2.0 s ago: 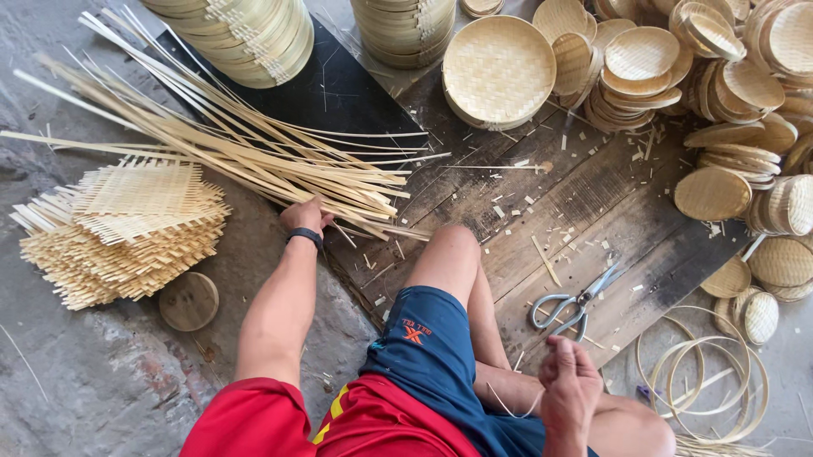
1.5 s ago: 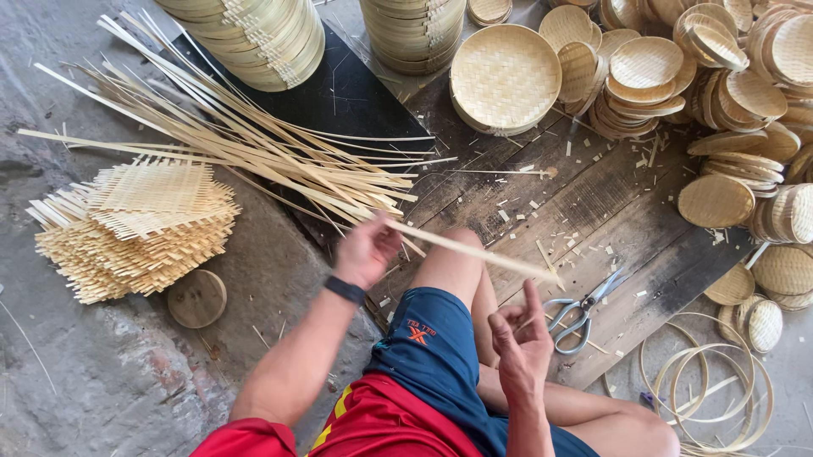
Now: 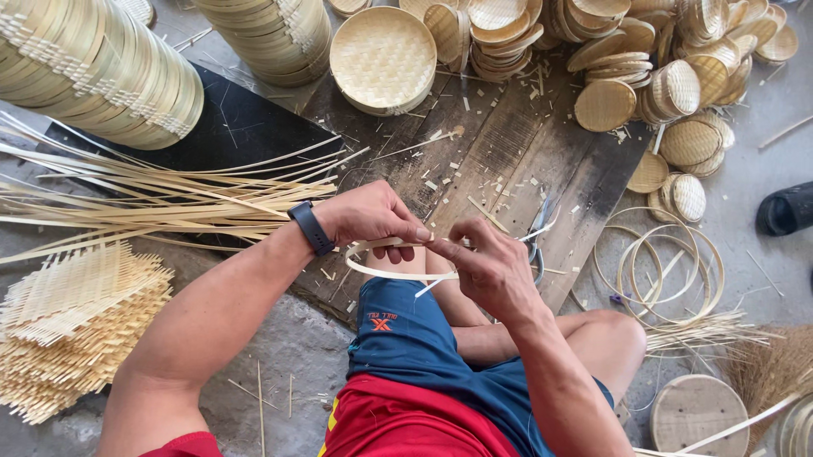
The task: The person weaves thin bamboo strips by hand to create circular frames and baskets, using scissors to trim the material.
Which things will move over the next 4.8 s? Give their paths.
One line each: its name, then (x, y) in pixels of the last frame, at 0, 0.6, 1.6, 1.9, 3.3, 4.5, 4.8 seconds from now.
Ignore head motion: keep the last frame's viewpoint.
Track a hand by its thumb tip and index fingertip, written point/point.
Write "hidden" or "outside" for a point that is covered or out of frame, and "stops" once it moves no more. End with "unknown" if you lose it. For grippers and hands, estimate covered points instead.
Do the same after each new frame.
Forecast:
flat bamboo strip (hoop rim): (396, 272) (401, 271) (485, 209) (492, 229) (502, 255) (515, 227) (559, 305)
thin bamboo binding strip: (476, 260) (470, 280) (462, 256) (454, 261) (426, 213) (477, 294) (460, 220)
left hand: (425, 236)/(423, 244) (439, 256)/(430, 271) (436, 242)/(447, 247) (442, 252)/(449, 264) (470, 283)/(478, 278) (469, 263)/(472, 271) (488, 311)/(495, 314)
right hand: (462, 257)/(431, 241) (465, 270)/(443, 254) (475, 262)/(477, 267) (472, 266)/(472, 266) (478, 263)/(475, 261) (487, 295)/(487, 290) (486, 252)/(476, 266)

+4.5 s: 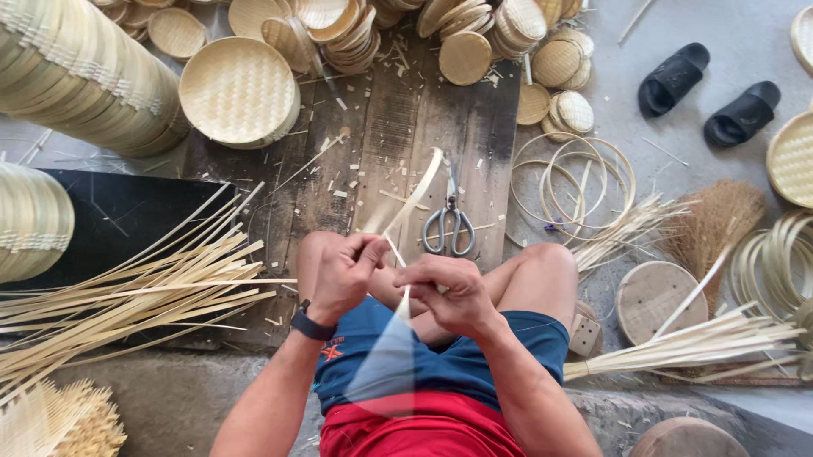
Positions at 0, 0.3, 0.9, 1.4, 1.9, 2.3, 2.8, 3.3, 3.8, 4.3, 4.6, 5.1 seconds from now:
flat bamboo strip (hoop rim): (413, 203) (478, 257) (402, 205) (389, 198) (332, 292) (335, 310) (326, 225) (389, 235) (322, 176) (327, 135) (296, 118) (430, 290)
thin bamboo binding strip: (401, 279) (359, 217) (386, 259) (356, 242) (369, 259) (379, 253) (237, 214) (354, 273) (353, 295) (456, 227) (338, 334) (392, 267)
left hand: (387, 253)/(394, 258) (419, 290)/(427, 290) (379, 256)/(378, 236) (331, 262)/(334, 257) (356, 259)/(363, 255) (367, 249)/(374, 255) (258, 210)/(251, 212) (338, 229)/(338, 221) (346, 240)/(343, 232) (369, 241)/(370, 237) (368, 214)/(363, 211) (372, 225)/(384, 231)
right hand: (411, 276)/(408, 272) (395, 236)/(393, 253) (394, 264)/(390, 261) (336, 262)/(330, 264) (371, 259)/(372, 257) (380, 254)/(381, 251) (446, 216)/(434, 216) (346, 254)/(349, 272) (356, 317)/(378, 328) (463, 263)/(466, 272) (363, 371)/(375, 373) (387, 244)/(390, 222)

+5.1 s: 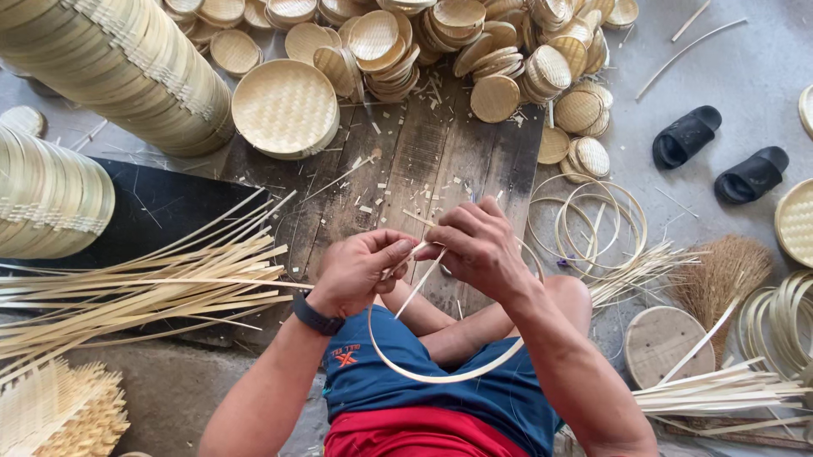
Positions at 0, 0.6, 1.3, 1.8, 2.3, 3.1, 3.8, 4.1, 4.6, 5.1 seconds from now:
flat bamboo strip (hoop rim): (455, 305) (462, 336) (433, 278) (575, 221) stops
flat bamboo strip (hoop rim): hidden hidden hidden (138, 280) (106, 275) (281, 292) (323, 297) (330, 298) (331, 302) (361, 250)
thin bamboo binding strip: (420, 279) (408, 289) hidden hidden hidden hidden hidden hidden hidden hidden
thin bamboo binding strip: hidden hidden hidden (607, 266) (437, 283) (421, 286) (400, 291) (371, 315) (381, 310) (413, 221)
left hand: (403, 238)/(413, 245) (407, 202)/(424, 260) (371, 220)/(377, 240) (260, 272)/(258, 288) (222, 277)/(226, 280) (138, 302)/(151, 292) (295, 246)/(306, 254) (345, 260)/(345, 269) (357, 271)/(359, 278) (342, 244)/(352, 254)
right hand: (419, 256)/(426, 234) (433, 255)/(438, 252) (493, 235)/(495, 245) (587, 254)/(604, 261) (429, 284)/(427, 283) (510, 252)/(513, 245) (397, 256)/(367, 248) (397, 272)/(357, 266) (398, 276)/(375, 267) (420, 265)/(419, 237)

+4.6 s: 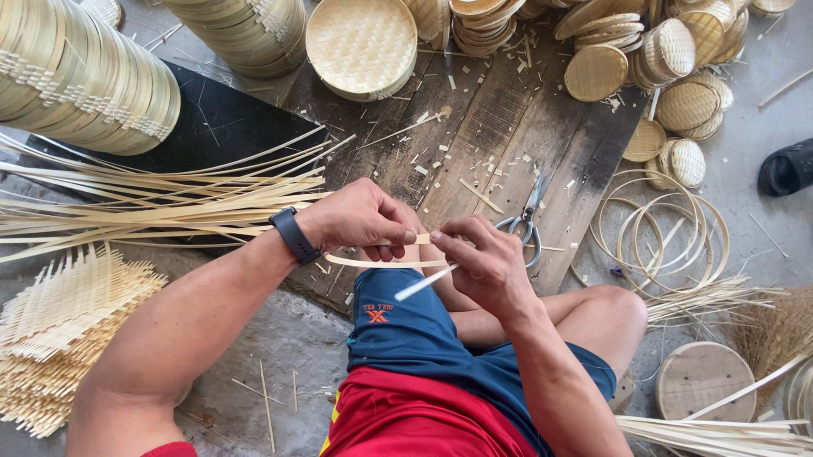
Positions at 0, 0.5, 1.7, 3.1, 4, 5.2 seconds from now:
flat bamboo strip (hoop rim): (381, 260) (421, 215) (498, 216) (560, 305) (566, 301) (462, 205)
thin bamboo binding strip: (429, 281) (487, 197) (464, 235) (494, 275) (493, 286) (470, 248)
left hand: (413, 235)/(412, 242) (403, 204)/(411, 216) (445, 241)/(453, 250) (490, 308)/(493, 320) (487, 302)/(491, 311) (455, 258)/(468, 246)
right hand: (454, 250)/(434, 236) (484, 246)/(489, 215) (470, 230)/(474, 228) (495, 228)/(496, 244) (484, 251)/(478, 255) (472, 267)/(473, 259)

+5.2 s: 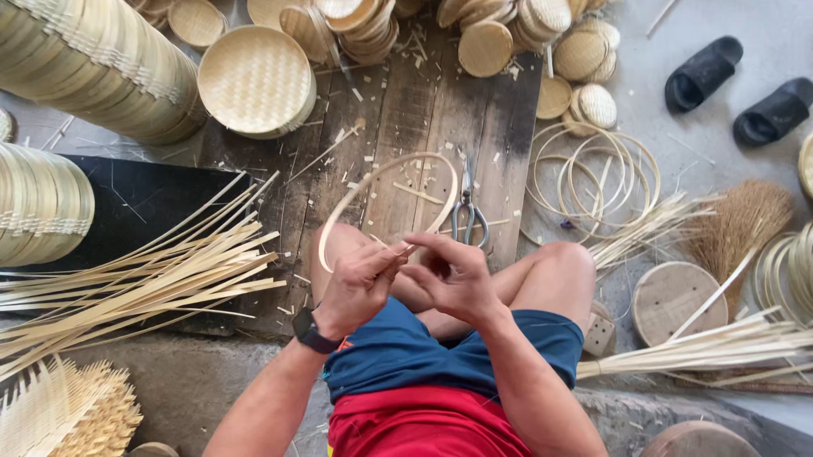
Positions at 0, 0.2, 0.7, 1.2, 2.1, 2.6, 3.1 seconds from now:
flat bamboo strip (hoop rim): (387, 212) (405, 201) (385, 210) (375, 323) (333, 326) (358, 334) (401, 219)
thin bamboo binding strip: (406, 250) (383, 255) (333, 279) (354, 277) (395, 272) (410, 299) (374, 245)
left hand: (395, 264)/(404, 249) (378, 254)/(379, 235) (334, 273)/(339, 275) (354, 264)/(356, 258) (386, 247)/(398, 266) (393, 247)/(393, 259) (356, 230)/(354, 222)
right hand: (415, 268)/(413, 260) (391, 264)/(387, 260) (339, 275)/(337, 269) (374, 262)/(372, 254) (402, 260)/(405, 261) (403, 259)/(408, 256) (396, 250)/(391, 260)

